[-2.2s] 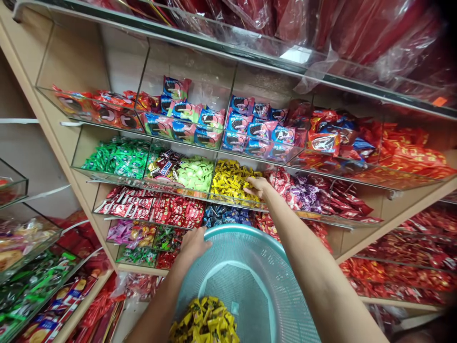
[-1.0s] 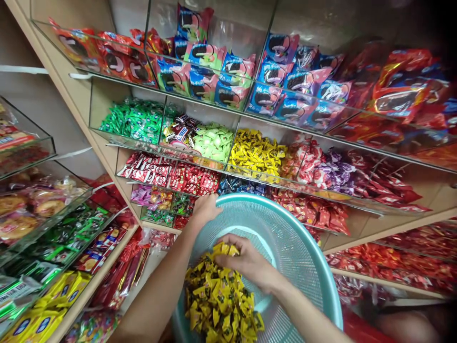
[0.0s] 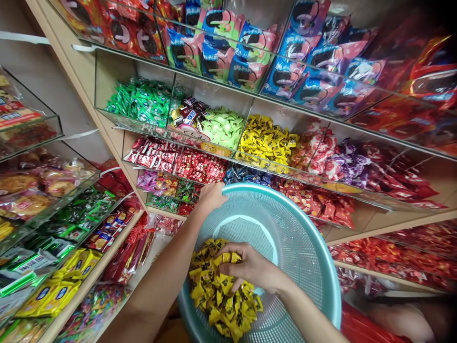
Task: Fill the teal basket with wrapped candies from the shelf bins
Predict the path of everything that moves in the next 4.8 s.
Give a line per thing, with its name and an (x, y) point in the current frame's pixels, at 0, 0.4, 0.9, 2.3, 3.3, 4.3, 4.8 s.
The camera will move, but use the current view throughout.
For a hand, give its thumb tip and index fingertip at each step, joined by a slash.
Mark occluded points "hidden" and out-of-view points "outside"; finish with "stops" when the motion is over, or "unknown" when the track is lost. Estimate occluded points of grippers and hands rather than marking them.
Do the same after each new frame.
teal plastic basket: (258, 265) (259, 266) (260, 270) (258, 269) (257, 257) (255, 252) (255, 251)
handful of yellow candies: (228, 259) (227, 274) (232, 257) (228, 257) hidden hidden hidden
right hand: (220, 270)/(215, 260) (219, 292)/(211, 273) (223, 268)/(224, 254) (231, 255)/(218, 243) (269, 176)/(259, 166) (256, 163)/(268, 162) (256, 161)/(264, 160)

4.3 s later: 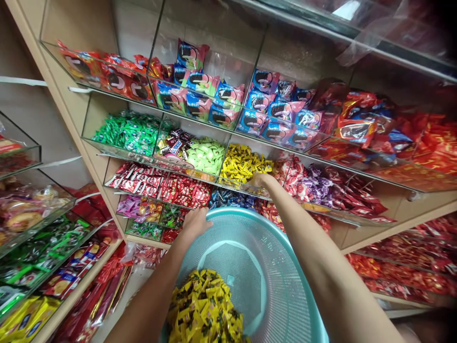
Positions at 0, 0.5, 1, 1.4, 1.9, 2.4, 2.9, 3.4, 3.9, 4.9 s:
teal plastic basket: (241, 282) (241, 280) (241, 276) (241, 277) (242, 287) (243, 293) stops
handful of yellow candies: hidden hidden (256, 171) (253, 187) (231, 250) (223, 266) (217, 281) (224, 275) (222, 279) (222, 282)
right hand: (238, 188)/(250, 186) (239, 186)/(246, 184) (250, 163)/(255, 165) (255, 182)/(247, 180) (234, 244)/(226, 235) (220, 268)/(216, 257) (207, 295)/(208, 282) (217, 279)/(216, 275) (213, 288)/(211, 281) (211, 290)/(212, 284)

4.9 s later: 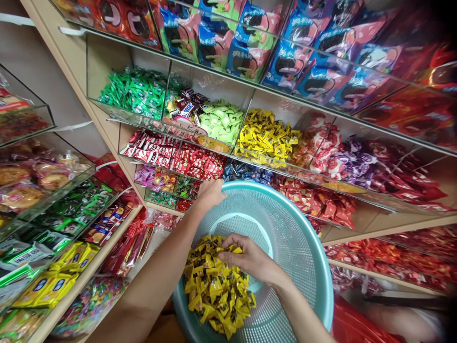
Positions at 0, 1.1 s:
right hand: (222, 256)/(222, 251) (240, 229)/(229, 230)

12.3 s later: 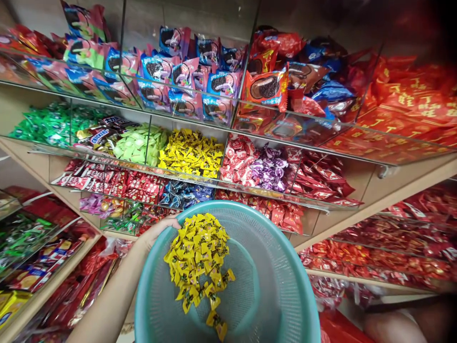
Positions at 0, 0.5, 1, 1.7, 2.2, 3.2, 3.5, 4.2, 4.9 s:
teal plastic basket: (227, 281) (225, 285) (226, 282) (226, 281) (227, 281) (223, 260) (223, 259) (225, 264) (225, 256)
red and white wrapped candy: hidden hidden hidden hidden hidden hidden (248, 167) (241, 240) (239, 252)

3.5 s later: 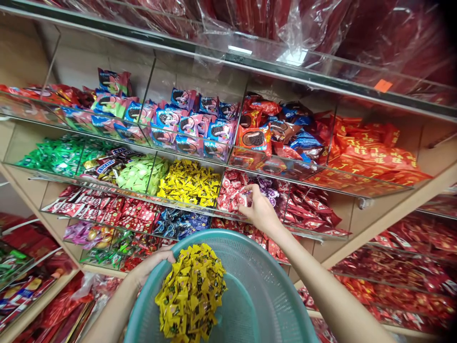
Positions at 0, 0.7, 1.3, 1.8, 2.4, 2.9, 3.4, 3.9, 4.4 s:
teal plastic basket: (220, 299) (222, 305) (221, 295) (220, 293) (220, 293) (225, 304) (220, 296) (221, 287) (219, 282)
red and white wrapped candy: (244, 198) (238, 275) (237, 290) (237, 290) (237, 289) (237, 289) (240, 289) (238, 293) (237, 294)
red and white wrapped candy: hidden hidden hidden (229, 200) (245, 216) (239, 264) (235, 269) (235, 277) (235, 278)
right hand: (240, 205)/(245, 191) (243, 283)/(234, 261) (230, 234)/(230, 227) (223, 204)/(227, 201) (253, 217)/(247, 222) (238, 272)/(242, 268) (238, 274)/(237, 267) (231, 199)/(234, 201) (226, 184)/(228, 181)

